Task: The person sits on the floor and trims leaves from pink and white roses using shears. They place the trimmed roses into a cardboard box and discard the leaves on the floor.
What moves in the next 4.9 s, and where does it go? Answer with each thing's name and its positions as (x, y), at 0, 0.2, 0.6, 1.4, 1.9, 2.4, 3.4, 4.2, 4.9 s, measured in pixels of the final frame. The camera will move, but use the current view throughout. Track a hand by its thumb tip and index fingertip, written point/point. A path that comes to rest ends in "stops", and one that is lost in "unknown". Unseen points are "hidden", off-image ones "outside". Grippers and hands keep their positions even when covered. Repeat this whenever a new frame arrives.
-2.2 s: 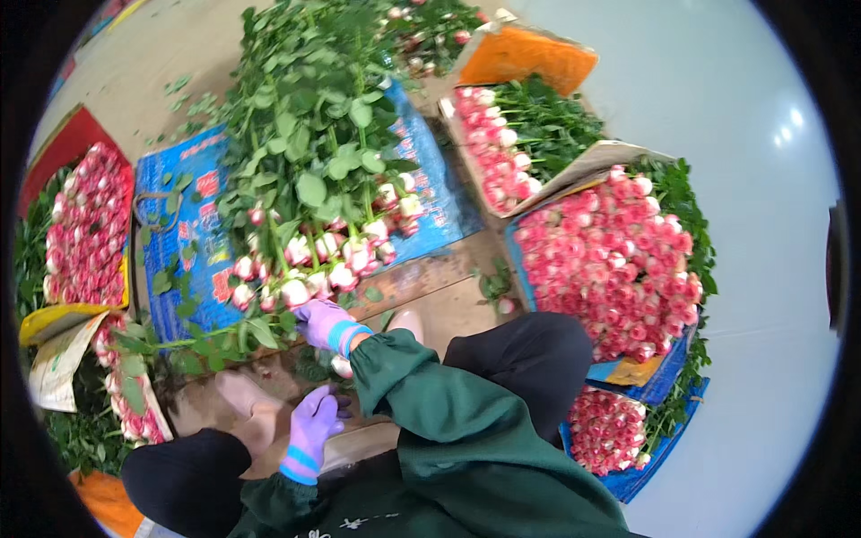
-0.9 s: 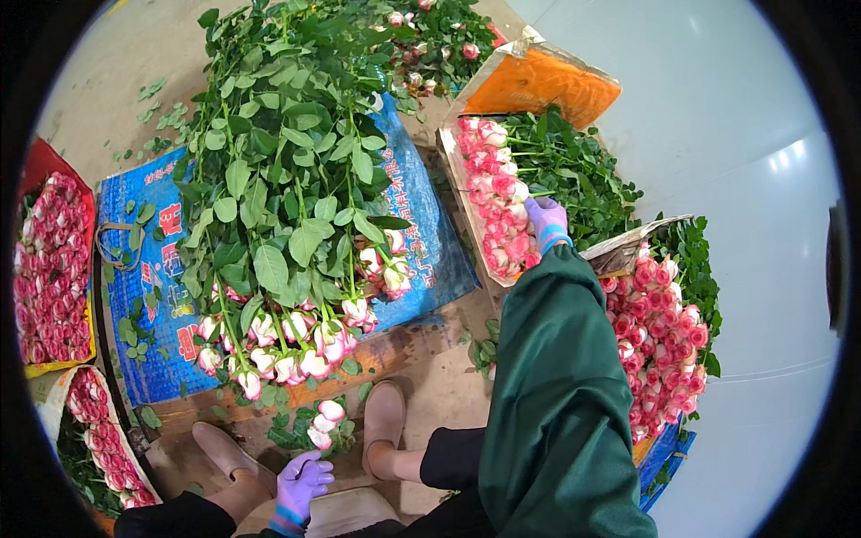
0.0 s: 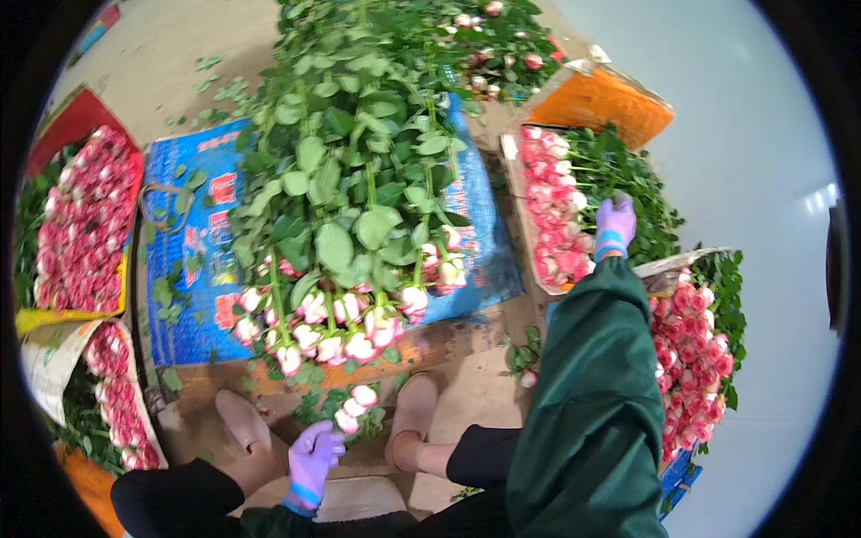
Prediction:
pink and white rose with leafy stem: (280, 256) (280, 256) (279, 248) (168, 345) (80, 369) (201, 375) (255, 345) (267, 399) (283, 391)
pink and white rose with leafy stem: hidden hidden (366, 223) (326, 204) (323, 201) (296, 201) hidden hidden hidden
left hand: (326, 435)/(329, 424) (285, 358)/(277, 344) (313, 321)/(300, 322) (238, 405)/(266, 380) (111, 385)/(144, 352) (317, 445)/(326, 435) (314, 500)/(315, 478) (337, 478)/(338, 461) (321, 474)/(326, 459)
right hand: (604, 198)/(615, 195) (510, 187)/(498, 174) (317, 281)/(350, 238) (330, 240)/(329, 234) (335, 278)/(338, 249) (222, 367)/(228, 335) (353, 369)/(347, 348) (331, 390)/(331, 387) (315, 378)/(315, 375)

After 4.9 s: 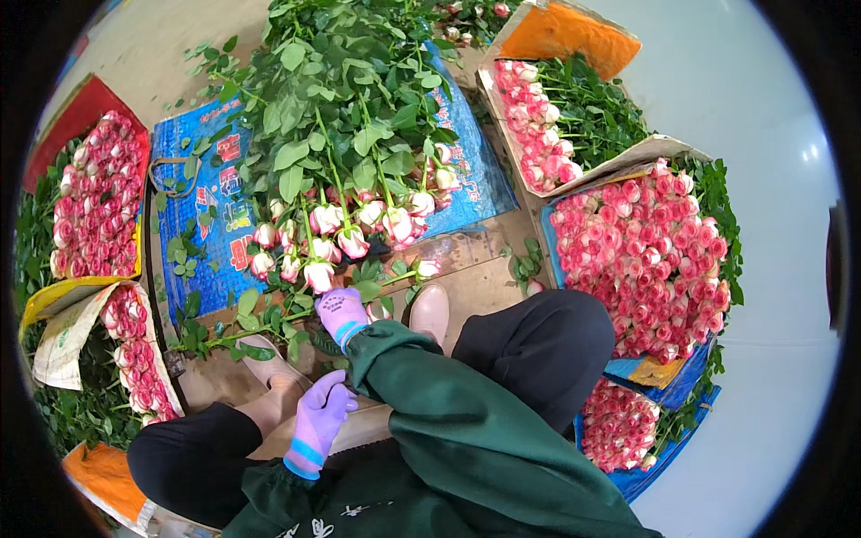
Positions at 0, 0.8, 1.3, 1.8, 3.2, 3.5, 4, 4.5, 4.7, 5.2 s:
pink and white rose with leafy stem: (299, 316) (159, 246) (746, 289) (747, 382) (698, 390) hidden hidden hidden hidden hidden
pink and white rose with leafy stem: hidden hidden hidden hidden hidden hidden hidden (312, 175) (301, 166) (258, 115)
left hand: (340, 388)/(345, 375) (279, 371)/(260, 344) (461, 406)/(471, 342) (122, 290)/(146, 253) (112, 304)/(135, 258) (119, 304)/(144, 265) (116, 343)/(138, 299) (288, 231)/(295, 228) (318, 235)/(301, 230) (272, 230)/(296, 221)
right hand: (328, 308)/(328, 306) (224, 400)/(186, 284) (696, 350)/(705, 328) (722, 388)/(723, 382) (680, 402)/(677, 397) (653, 367)/(653, 368) (650, 343)/(645, 345) (766, 381)/(781, 363) (693, 267)/(698, 224) (341, 169)/(359, 138)

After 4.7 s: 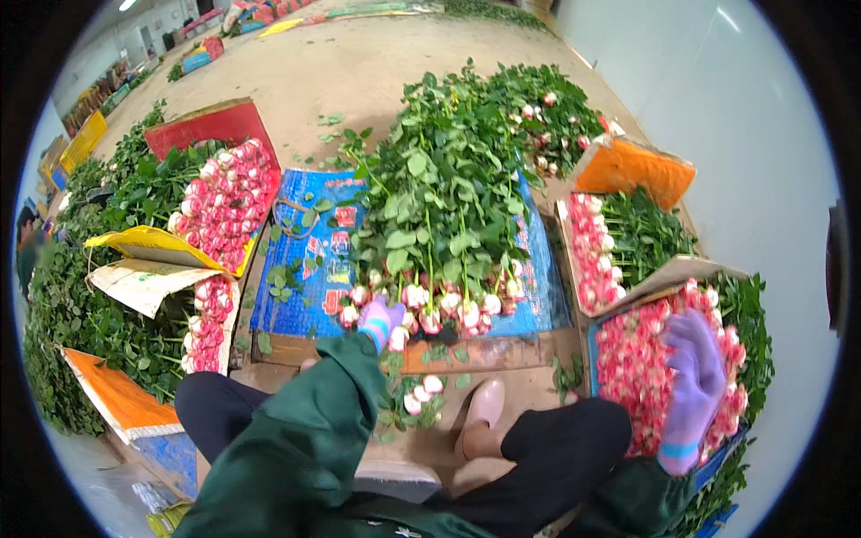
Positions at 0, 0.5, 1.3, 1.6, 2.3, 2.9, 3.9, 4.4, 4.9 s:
pink and white rose with leafy stem: (401, 249) (389, 202) (365, 275) (357, 354) (357, 367) (365, 366) hidden hidden hidden
left hand: (400, 307)/(386, 300) (381, 281)/(396, 283) (392, 386)/(388, 368) (401, 452)/(403, 437) (392, 436)/(394, 422) (386, 435)/(388, 425) (387, 425)/(390, 417) (399, 389)/(404, 378) (442, 320)/(433, 324)
right hand: (682, 353)/(687, 317) (433, 260)/(451, 239) (397, 343)/(400, 328) (439, 376)/(435, 369) (421, 382)/(422, 381) (420, 369)/(419, 369) (757, 493)/(755, 490) (732, 484)/(743, 478) (478, 301)/(473, 279)

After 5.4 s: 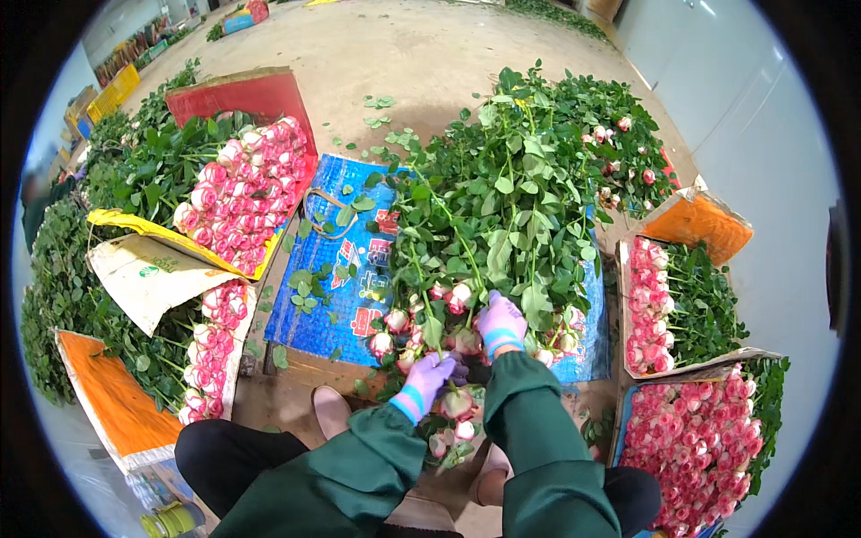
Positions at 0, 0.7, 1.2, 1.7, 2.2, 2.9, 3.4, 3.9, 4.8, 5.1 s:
pink and white rose with leafy stem: (424, 289) (404, 328) (348, 334) (175, 351) (130, 322) (138, 314) (137, 292) (227, 319) (238, 296) (430, 333)
pink and white rose with leafy stem: (471, 262) (451, 348) (550, 309) (429, 364) (380, 395) (388, 396) (390, 394) (642, 293) (785, 430) hidden
left hand: (451, 359)/(458, 358) (382, 348)/(410, 345) (391, 448)/(404, 432) (222, 393)/(243, 360) (157, 322)/(172, 292) (162, 302)/(173, 271) (167, 290)/(182, 263) (235, 308)/(257, 294) (261, 338)/(277, 322) (445, 457)/(449, 448)
right hand: (485, 311)/(492, 300) (464, 378)/(448, 363) (495, 400)/(494, 376) (507, 412)/(510, 401) (466, 410)/(463, 402) (450, 406)/(450, 403) (445, 398)/(444, 396) (628, 346)/(635, 329) (783, 424)/(796, 418) (563, 449)/(542, 385)

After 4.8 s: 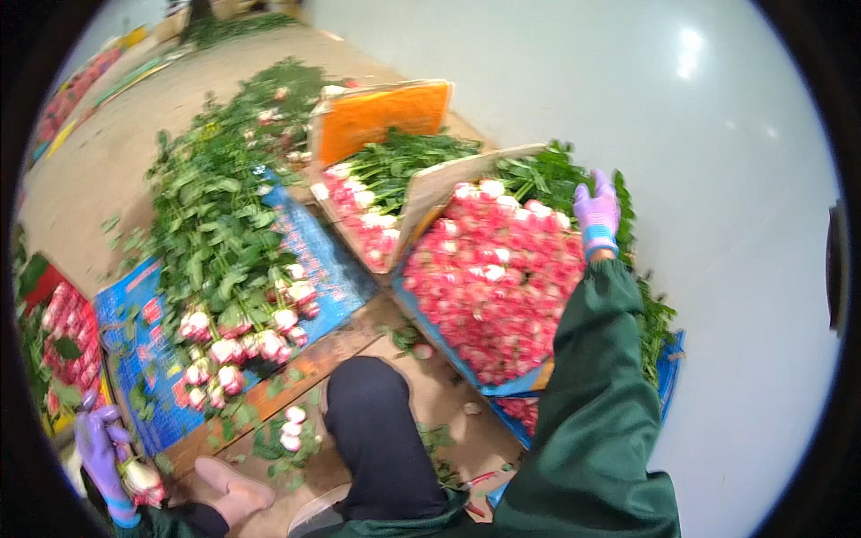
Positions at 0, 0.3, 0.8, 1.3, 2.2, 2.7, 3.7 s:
pink and white rose with leafy stem: (74, 397) (154, 353) (227, 409) (247, 436) (257, 427) (252, 428) (141, 349)
left hand: (92, 413)/(99, 404) (224, 432)/(219, 424) (319, 487)/(313, 471) (302, 475)/(293, 460) (294, 479)/(290, 468) (292, 476)/(293, 470) (247, 447)/(240, 434)
right hand: (580, 186)/(595, 170) (196, 364)/(203, 338) (291, 400)/(288, 393) (285, 408)/(281, 405) (282, 413)/(283, 413) (277, 410)/(279, 409) (153, 422)/(152, 418)

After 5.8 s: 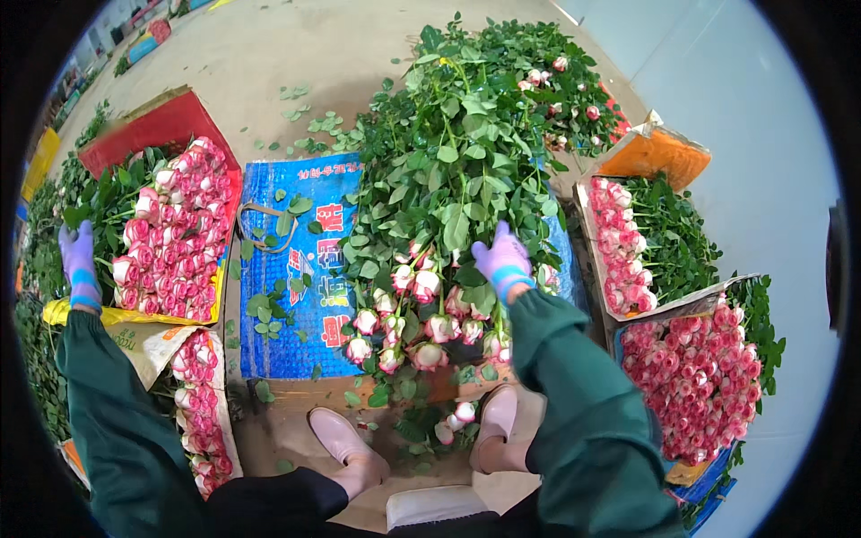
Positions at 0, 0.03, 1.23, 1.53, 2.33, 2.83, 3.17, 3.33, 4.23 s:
pink and white rose with leafy stem: (83, 222) (100, 213) hidden hidden hidden hidden hidden hidden hidden
pink and white rose with leafy stem: (464, 215) (464, 215) (513, 219) (515, 208) (398, 380) (404, 388) (398, 387) (398, 380) (766, 421)
left hand: (81, 223)/(68, 222) (94, 224)/(81, 219) (213, 362)/(220, 317) (218, 354)/(224, 315) (133, 369)/(129, 332) (144, 351)/(147, 316) (159, 346)/(159, 310) (264, 375)/(271, 360) (626, 524)/(641, 475)
right hand: (479, 249)/(500, 227) (478, 252)/(501, 230) (526, 286)/(531, 264) (519, 278)/(521, 248) (456, 390)/(450, 381) (427, 386)/(430, 385) (422, 387)/(424, 383) (427, 385)/(424, 378) (739, 467)/(745, 459)

